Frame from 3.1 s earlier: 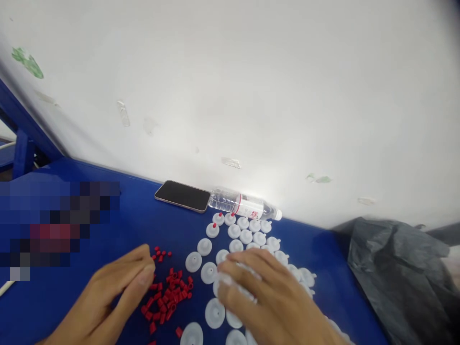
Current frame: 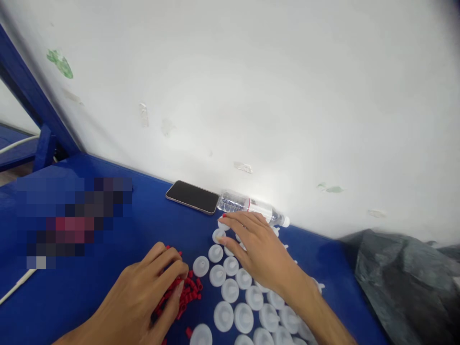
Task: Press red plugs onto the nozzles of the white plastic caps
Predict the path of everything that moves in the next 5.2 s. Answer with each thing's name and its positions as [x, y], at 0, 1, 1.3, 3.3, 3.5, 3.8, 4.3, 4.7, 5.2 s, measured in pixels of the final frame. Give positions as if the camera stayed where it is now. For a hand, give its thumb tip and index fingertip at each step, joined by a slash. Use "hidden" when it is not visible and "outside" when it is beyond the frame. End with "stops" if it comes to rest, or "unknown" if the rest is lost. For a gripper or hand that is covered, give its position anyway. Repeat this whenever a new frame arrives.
white plastic cap: [224, 223] [237, 247] [221, 222] [213, 220] stops
white plastic cap: [238, 221] [238, 221] hidden [231, 228] stops
right hand: [220, 240]/[218, 224] [234, 255]/[221, 258] [233, 237]/[221, 221] [237, 238]/[226, 227] [239, 237]/[226, 233] unknown

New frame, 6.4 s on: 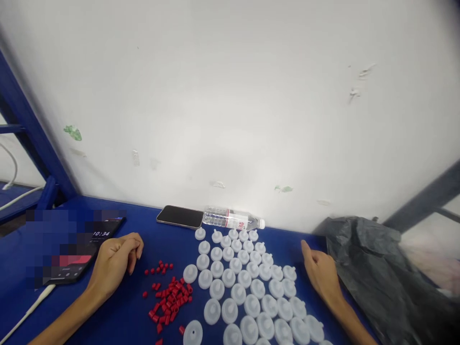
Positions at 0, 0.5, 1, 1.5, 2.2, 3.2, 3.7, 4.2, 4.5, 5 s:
white plastic cap: hidden hidden hidden hidden hidden [290, 274] [301, 275] [268, 319] [259, 332] [253, 327]
red plug: hidden hidden hidden hidden hidden hidden [168, 258] [215, 289] [241, 307] [246, 320]
left hand: [140, 238]/[133, 271] [132, 237]/[138, 241] [121, 269]/[139, 253] [150, 248]/[146, 263] [150, 263]/[155, 267] [149, 256]/[144, 268] [171, 263]/[174, 252] [218, 300]/[236, 299] [221, 309]/[241, 310] [230, 323]/[249, 323]
right hand: [302, 243]/[315, 266] [302, 243]/[317, 263] [298, 245]/[315, 265] [292, 247]/[296, 263] [294, 250]/[286, 258] [289, 276]/[283, 266] [304, 270]/[289, 255] [262, 313]/[262, 308] [256, 332]/[258, 331] [256, 330]/[253, 330]

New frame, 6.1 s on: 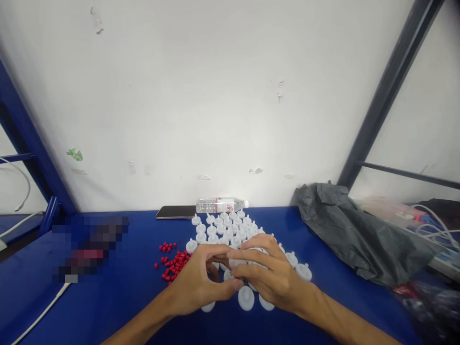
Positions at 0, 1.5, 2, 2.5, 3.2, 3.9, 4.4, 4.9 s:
white plastic cap: [236, 261] hidden [274, 229] stops
white plastic cap: hidden [261, 231] [262, 221] [243, 246] [240, 252] [235, 248] [235, 250] [233, 252]
red plug: hidden [163, 246] [162, 236] [218, 240] [231, 253] [226, 249] [228, 255] [254, 230]
left hand: [243, 286]/[243, 274] [163, 245]/[164, 245] [166, 232]/[163, 237] [219, 239]/[218, 240] [232, 253]/[231, 254] [226, 253]/[229, 250] [220, 256]/[229, 257] [217, 261]/[224, 272]
right hand: [244, 266]/[235, 269] [261, 230]/[261, 232] [260, 222]/[258, 219] [237, 259]/[237, 236] [234, 268]/[232, 245] [237, 265]/[235, 249] [239, 272]/[237, 261] [244, 274]/[233, 271]

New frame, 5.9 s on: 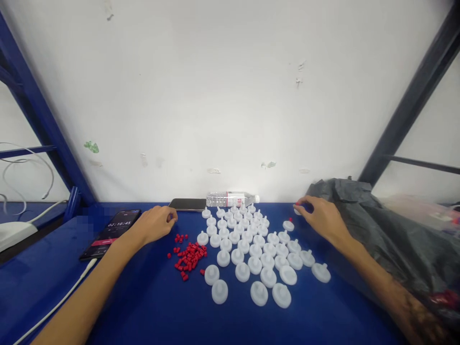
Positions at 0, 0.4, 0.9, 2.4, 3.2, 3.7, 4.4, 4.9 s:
white plastic cap: [299, 209] [291, 218] hidden [291, 216] stops
white plastic cap: hidden hidden [264, 222] [247, 243] [247, 246] [273, 209] [271, 217] [272, 213]
red plug: hidden [176, 235] [176, 237] [239, 244] [258, 215] [267, 201] hidden hidden
left hand: [177, 218]/[173, 222] [181, 231]/[178, 233] [181, 235]/[177, 237] [239, 245]/[243, 243] [230, 246]/[232, 259] [197, 209]/[202, 208] [179, 218]/[183, 221] [171, 240]/[174, 236]
right hand: [297, 205]/[297, 205] [292, 211]/[294, 213] [272, 226]/[261, 223] [253, 254]/[243, 240] [257, 256]/[242, 241] [274, 214]/[265, 210] [271, 215]/[261, 212] [265, 213]/[251, 208]

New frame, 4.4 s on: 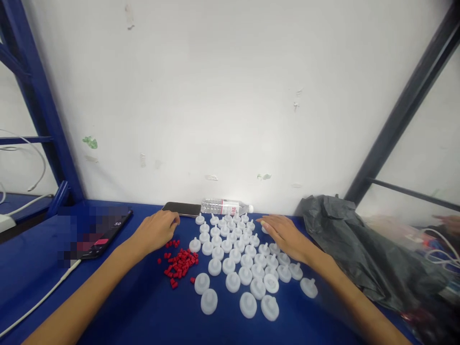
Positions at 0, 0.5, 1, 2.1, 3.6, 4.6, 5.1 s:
white plastic cap: hidden hidden [253, 232] [239, 251] [241, 235] hidden hidden
red plug: hidden [168, 243] hidden [228, 246] [235, 229] hidden hidden
left hand: [174, 222]/[177, 226] [164, 245]/[167, 241] unknown
right hand: [266, 226]/[256, 222] [260, 223]/[246, 217] [251, 236]/[246, 232] [236, 260]/[231, 246] [253, 244]/[234, 238] [259, 228]/[251, 231] [241, 223]/[244, 219]

